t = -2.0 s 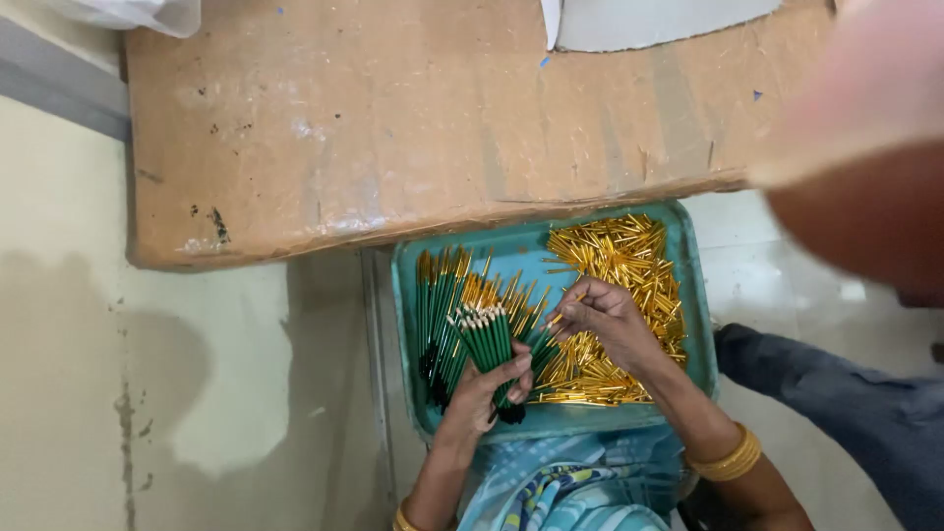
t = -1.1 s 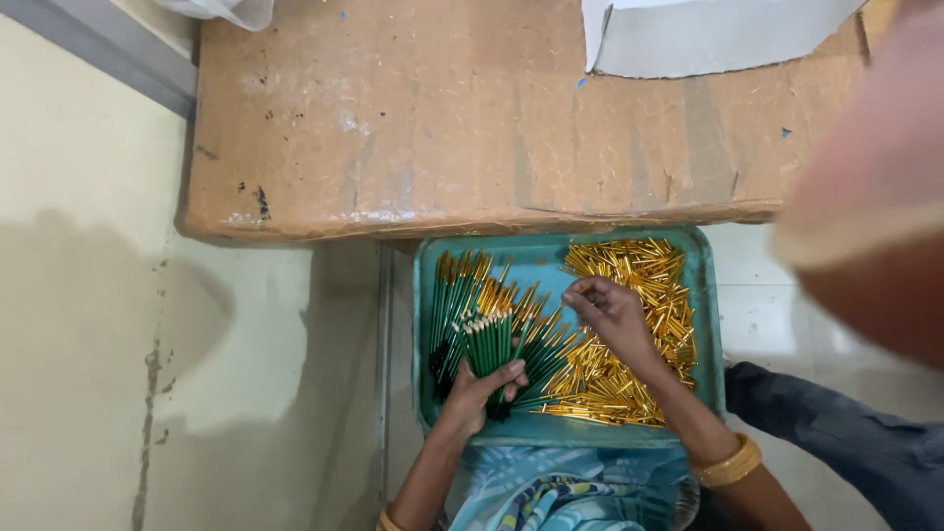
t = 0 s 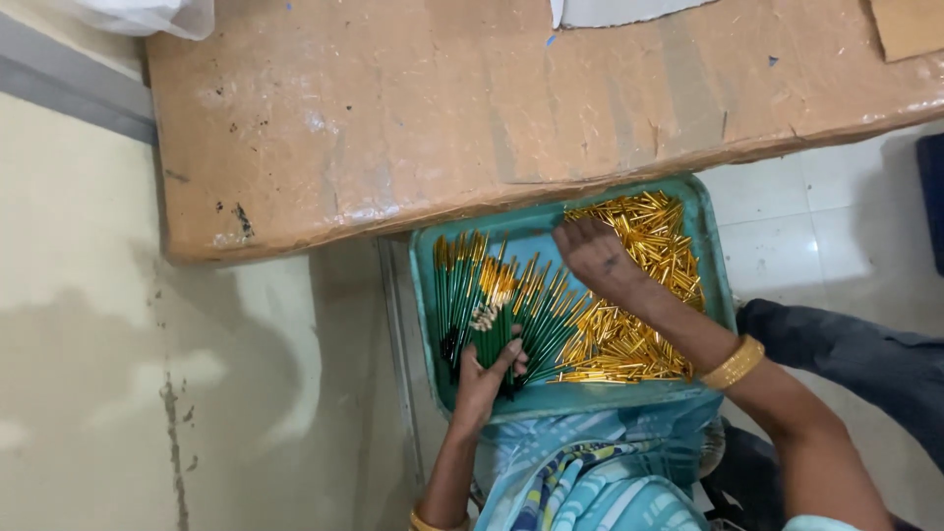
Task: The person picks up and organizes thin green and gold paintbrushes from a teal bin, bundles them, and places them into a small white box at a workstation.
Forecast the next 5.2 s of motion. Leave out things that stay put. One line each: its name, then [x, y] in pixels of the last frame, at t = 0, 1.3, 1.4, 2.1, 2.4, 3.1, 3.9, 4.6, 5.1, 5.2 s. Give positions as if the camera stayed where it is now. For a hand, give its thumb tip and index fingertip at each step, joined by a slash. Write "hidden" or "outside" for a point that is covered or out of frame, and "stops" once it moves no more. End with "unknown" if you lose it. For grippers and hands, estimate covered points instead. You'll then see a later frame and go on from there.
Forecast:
bundle of green brush handles: [493, 339] [486, 338] [489, 334] [509, 326] [514, 350] [501, 322] [499, 348] [507, 324] [503, 346] [489, 343]
left hand: [517, 343]/[519, 333] [512, 340]/[509, 350] [512, 339]/[506, 337] [543, 334]/[544, 322] [527, 352]/[519, 333] [529, 327]/[534, 314] [521, 352]/[517, 344] [536, 331]/[541, 320] [514, 345]/[503, 331] [513, 343]/[511, 346]
right hand: [580, 248]/[567, 234] [590, 238]/[577, 225] [592, 229]/[586, 220] [579, 277]/[578, 283] [560, 241]/[574, 231] [578, 253]/[571, 259] [546, 245]/[555, 224] [573, 271]/[570, 279] [568, 252]/[560, 232] [567, 248]/[562, 235]

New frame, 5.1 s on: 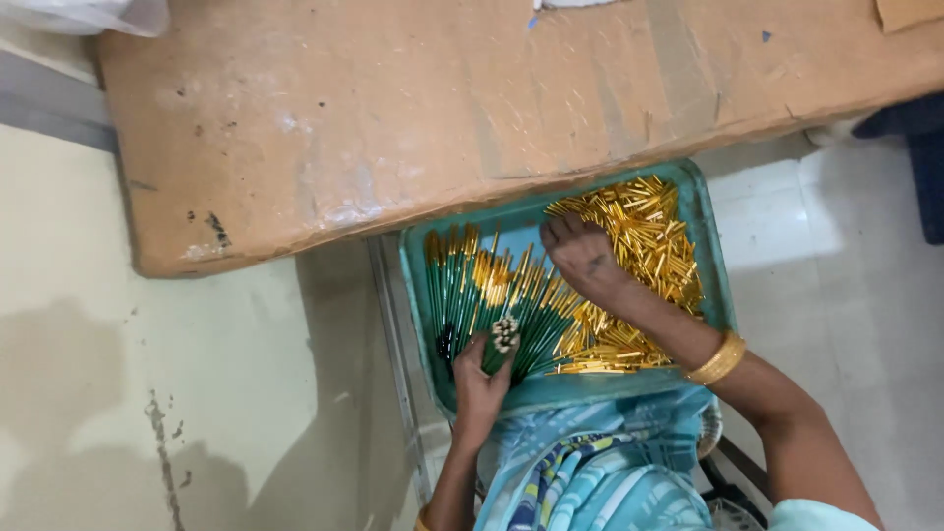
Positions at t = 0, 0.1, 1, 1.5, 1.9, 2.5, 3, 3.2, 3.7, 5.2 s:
bundle of green brush handles: [499, 348] [484, 345] [494, 318] [498, 342] [484, 333] [503, 315] [491, 340] [485, 333] [501, 315] [498, 317]
left hand: [509, 347]/[498, 333] [508, 345]/[506, 348] [521, 323]/[527, 309] [515, 339]/[506, 326] [508, 335]/[509, 321] [532, 324]/[537, 312] [514, 343]/[513, 338] [507, 336]/[510, 323] [531, 319]/[537, 307] [522, 322]/[531, 313]
right hand: [560, 251]/[551, 230] [559, 246]/[553, 234] [562, 258]/[557, 266] [563, 237]/[572, 231] [570, 226]/[564, 216] [569, 267]/[565, 278] [553, 230]/[555, 223] [561, 222]/[553, 206] [573, 258]/[569, 264] [566, 262]/[563, 268]

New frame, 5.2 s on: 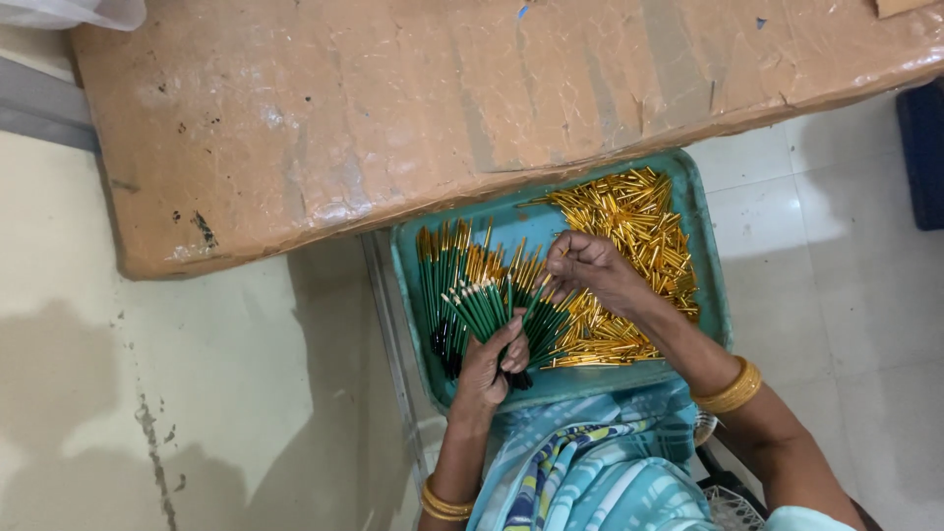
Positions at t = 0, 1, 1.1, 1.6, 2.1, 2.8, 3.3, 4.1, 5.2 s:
bundle of green brush handles: [488, 319] [470, 319] [466, 322] [472, 318] [475, 314] [513, 331] [482, 331] [498, 320] hidden
gold brush ferrule: hidden [529, 222] [529, 222] [529, 222] [540, 235] [542, 273] hidden hidden hidden
left hand: [512, 323]/[521, 313] [503, 322]/[498, 300] [497, 322]/[491, 299] [504, 323]/[501, 302] [507, 321]/[503, 304] [530, 329]/[527, 321] [503, 334]/[503, 320] [530, 333]/[535, 319] unknown
right hand: [555, 261]/[553, 267] [569, 195]/[576, 190] [589, 190]/[598, 196] [578, 233]/[556, 219] [545, 238]/[549, 231] [544, 275]/[543, 287] [552, 222]/[551, 213] [600, 273]/[591, 278] outside

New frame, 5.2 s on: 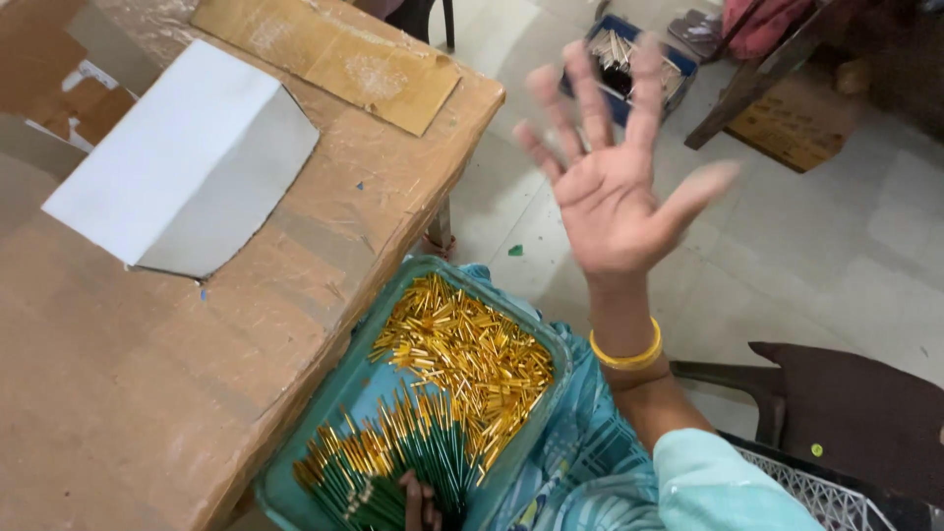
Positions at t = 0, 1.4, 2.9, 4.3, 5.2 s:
bundle of green brush handles: hidden [401, 492] [398, 481] [467, 510] [459, 511]
pile of green and gold paintbrushes: [391, 454] [391, 454] [391, 454] [408, 485] [408, 477]
right hand: [530, 193]/[663, 60] [399, 356]/[382, 343] [400, 414]/[405, 417] [387, 512]/[371, 523] [387, 508]/[371, 514]

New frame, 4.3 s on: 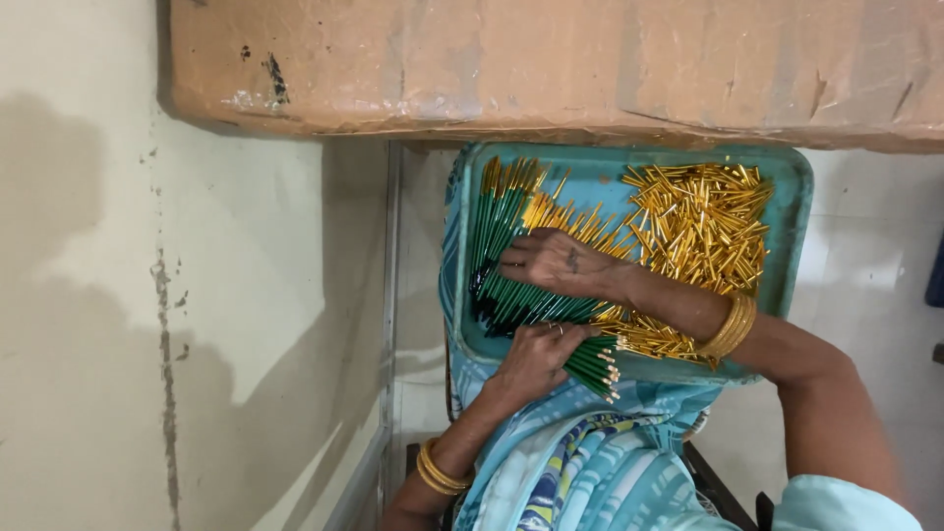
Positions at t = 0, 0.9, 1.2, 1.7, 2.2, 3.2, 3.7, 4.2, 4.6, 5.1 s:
bundle of green brush handles: [584, 360] [580, 354] [582, 345] [563, 312] [560, 275] [588, 299] [536, 283] [555, 276] [580, 295] [532, 286]
pile of green and gold paintbrushes: [528, 273] [531, 267] [530, 263] [555, 238] stops
gold brush ferrule: hidden hidden hidden hidden hidden hidden hidden [647, 246] [627, 240] hidden
left hand: [570, 355]/[594, 327] [568, 359]/[592, 324] [567, 356]/[589, 321] [575, 321]/[580, 305] [587, 289]/[589, 280] [574, 303]/[599, 274] [560, 291]/[563, 286] [582, 291]/[592, 278] [574, 304]/[588, 270] [555, 299]/[558, 287]
right hand: [532, 279]/[512, 268] [530, 275]/[521, 264] [521, 287]/[514, 275] [591, 284]/[588, 272] [683, 252]/[667, 249] [646, 232]/[640, 236] [659, 192]/[664, 186] [657, 235]/[648, 240] [628, 235]/[623, 245] [652, 205]/[650, 181]

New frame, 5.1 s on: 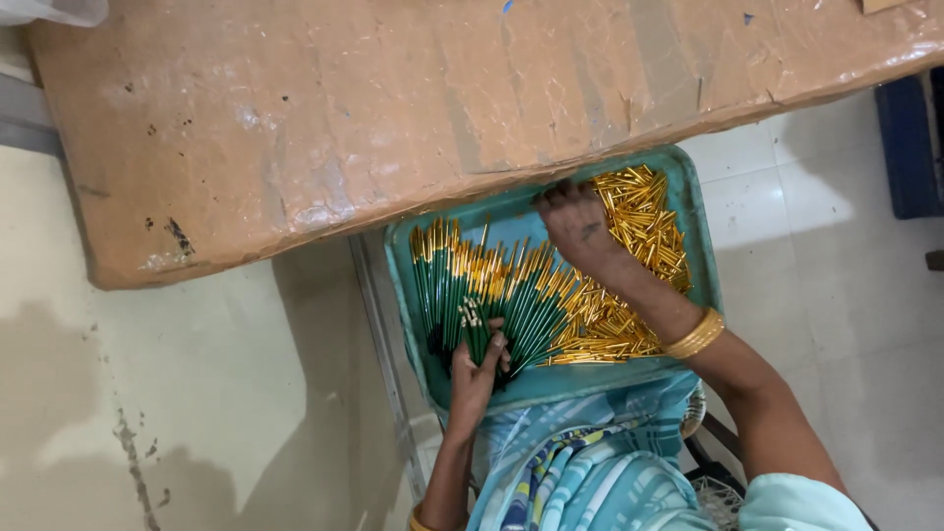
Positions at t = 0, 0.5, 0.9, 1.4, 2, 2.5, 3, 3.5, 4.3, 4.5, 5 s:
bundle of green brush handles: [476, 332] [484, 322] [485, 328] [507, 339] [473, 340] [483, 317] [489, 333] [478, 321] [479, 331] [476, 329] [465, 323]
left hand: [500, 338]/[502, 324] [513, 331]/[517, 309] [524, 332]/[522, 317] [521, 340]/[520, 320] [490, 345]/[494, 330] [512, 328]/[518, 311] [500, 331]/[496, 318] [504, 330]/[508, 308] [496, 336]/[495, 320] [487, 334]/[492, 319] [495, 327]/[494, 304]
right hand: [556, 224]/[545, 205] [554, 253]/[549, 259] [557, 262]/[552, 271] [541, 279]/[542, 286] [545, 225]/[541, 216] [548, 260]/[543, 266] [535, 231]/[534, 223] [538, 253]/[535, 258] [537, 211]/[543, 203] [549, 211]/[551, 201] [535, 223]/[538, 216]

